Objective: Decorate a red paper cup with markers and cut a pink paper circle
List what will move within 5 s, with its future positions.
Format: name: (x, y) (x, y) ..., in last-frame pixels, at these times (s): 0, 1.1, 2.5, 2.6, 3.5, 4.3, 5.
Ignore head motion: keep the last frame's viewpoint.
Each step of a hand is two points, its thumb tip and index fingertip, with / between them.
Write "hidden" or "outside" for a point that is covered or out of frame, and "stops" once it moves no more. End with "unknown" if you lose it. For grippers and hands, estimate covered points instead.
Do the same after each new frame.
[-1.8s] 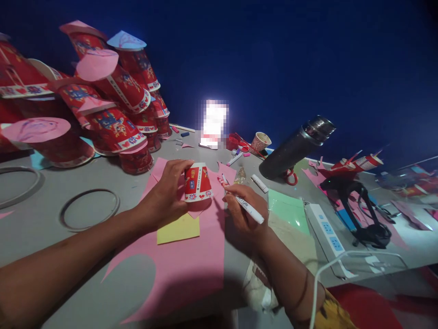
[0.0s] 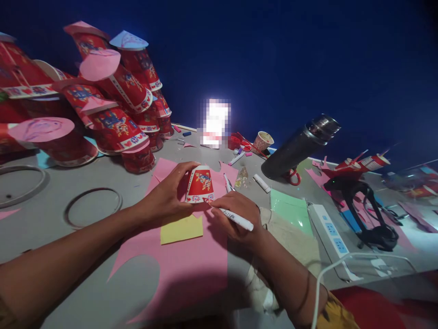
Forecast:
left hand: (210, 202)/(202, 166) (209, 204)/(202, 166) (204, 211)/(201, 168) (204, 211)/(201, 166) (202, 199)/(202, 166) stops
right hand: (213, 210)/(207, 209) (213, 211)/(207, 209) (218, 201)/(216, 199) (214, 207)/(211, 200) (214, 212)/(206, 210) (215, 209)/(209, 210) (211, 213)/(204, 211)

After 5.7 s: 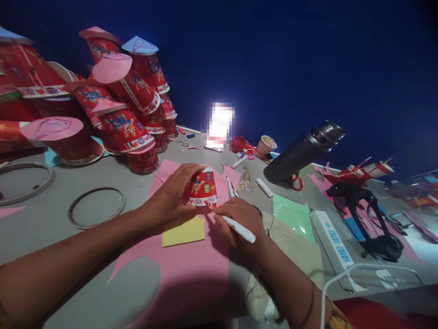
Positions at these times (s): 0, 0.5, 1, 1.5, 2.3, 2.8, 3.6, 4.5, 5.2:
white marker with red tip: (235, 227) (249, 202) (247, 206) (239, 213) (238, 213) (240, 210) (242, 211) (241, 214) (251, 197)
left hand: (206, 202)/(206, 170) (205, 196)/(198, 163) (209, 197)/(196, 164) (208, 198)/(199, 165) (209, 199)/(198, 165) (209, 200)/(198, 164) (208, 200)/(199, 165) (206, 199)/(200, 166) (207, 195)/(197, 162)
right hand: (216, 215)/(211, 214) (234, 196)/(230, 194) (229, 200)/(225, 201) (222, 208)/(217, 208) (222, 207)/(215, 208) (224, 206)/(218, 207) (224, 205)/(219, 206) (223, 208)/(218, 210) (240, 190)/(234, 182)

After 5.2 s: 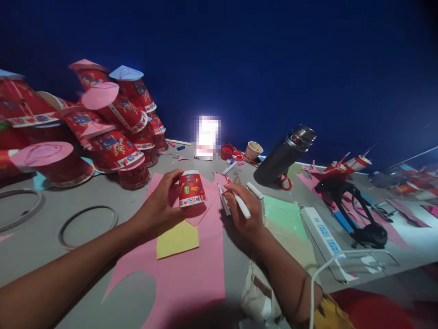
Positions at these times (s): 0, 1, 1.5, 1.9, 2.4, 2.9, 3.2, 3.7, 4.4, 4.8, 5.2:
white marker with red tip: (238, 201) (232, 185) (242, 174) (238, 161) (235, 167) (232, 170) (237, 174) stops
white marker with blue end: (224, 203) (224, 203) (224, 203) (224, 203) (224, 203) (224, 203) (223, 196) (228, 194) (236, 189) (223, 200) (224, 205)
left hand: (198, 204)/(187, 173) (193, 206)/(190, 176) (185, 204)/(191, 174) (186, 200)/(187, 170) (184, 200)/(186, 169) unknown
right hand: (228, 196)/(222, 189) (233, 193)/(222, 177) (239, 191)/(232, 175) (244, 166)/(237, 162) (240, 169)/(238, 165) (235, 175)/(235, 176) (219, 207)/(226, 198) (232, 200)/(221, 188) (238, 183)/(238, 188) (218, 191)/(222, 199) (210, 202)/(213, 202)

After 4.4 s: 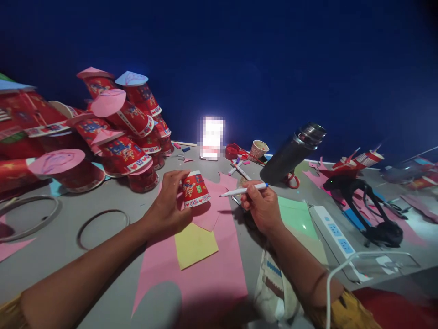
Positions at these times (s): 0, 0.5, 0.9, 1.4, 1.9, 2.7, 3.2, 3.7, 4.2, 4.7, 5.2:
red patterned paper cup: (194, 189) (195, 191) (195, 193) (196, 193) (197, 194) (195, 196) (197, 197) (197, 198) (196, 197) (198, 201) (206, 201)
white marker with blue end: (244, 190) (232, 201) (234, 206) (234, 207) (231, 207) (232, 214) (224, 220) (222, 220) (219, 220) (214, 223) (229, 214)
right hand: (246, 184)/(246, 189) (226, 192)/(230, 200) (219, 203)/(222, 204) (218, 207)/(218, 207) (216, 207)/(216, 208) (217, 212)/(216, 212) (210, 218)/(207, 219) (209, 218)/(206, 219) (211, 218)/(206, 210) (206, 222)/(200, 216) (222, 208)/(220, 205)

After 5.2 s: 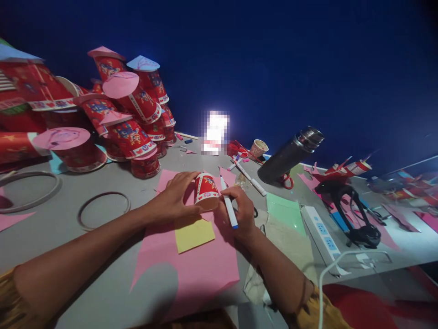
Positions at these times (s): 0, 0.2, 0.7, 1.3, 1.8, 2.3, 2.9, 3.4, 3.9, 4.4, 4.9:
red patterned paper cup: (207, 191) (208, 188) (201, 184) (200, 185) (202, 184) (201, 187) stops
white marker with blue end: (229, 205) (233, 202) (234, 209) (229, 208) (241, 204) (229, 211) (226, 211) (221, 212) (219, 215) (219, 209) (229, 222)
left hand: (201, 206)/(203, 174) (201, 202)/(200, 173) (204, 199)/(200, 169) (201, 199)/(202, 169) (193, 200)/(202, 165) (203, 201)/(203, 168) (202, 200)/(205, 170) (205, 202)/(203, 168) (207, 205)/(205, 170) (206, 203)/(205, 173) (200, 199)/(205, 170)
right hand: (222, 199)/(220, 195) (224, 197)/(225, 190) (220, 205)/(218, 205) (217, 205)/(214, 206) (227, 200)/(224, 197) (216, 208)/(213, 208) (214, 208)/(209, 209) (212, 210)/(210, 202) (208, 213)/(205, 205) (212, 208)/(209, 200) (213, 214)/(208, 212)

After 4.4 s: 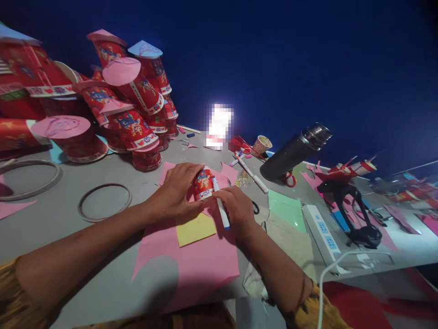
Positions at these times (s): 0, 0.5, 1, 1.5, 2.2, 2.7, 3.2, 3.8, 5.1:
red patterned paper cup: (203, 186) (202, 184) (204, 186) (204, 186) (204, 186) (202, 183) (203, 172) (190, 160) (190, 162)
white marker with blue end: (221, 205) (231, 218) (227, 218) (226, 217) (225, 216) (238, 202) (239, 193) (234, 194) (251, 175)
left hand: (208, 198)/(207, 167) (202, 194)/(207, 165) (199, 196)/(209, 167) (199, 196)/(210, 168) (199, 196)/(209, 167) (203, 193)/(207, 165) (204, 188)/(197, 155) (178, 154)/(198, 167) (176, 160)/(192, 167)
right hand: (214, 204)/(211, 195) (214, 209)/(210, 207) (212, 209)/(207, 208) (211, 208)/(205, 208) (210, 208)/(205, 208) (225, 198)/(218, 192) (231, 188)/(227, 181) (226, 191)/(222, 185) (246, 172)/(242, 167)

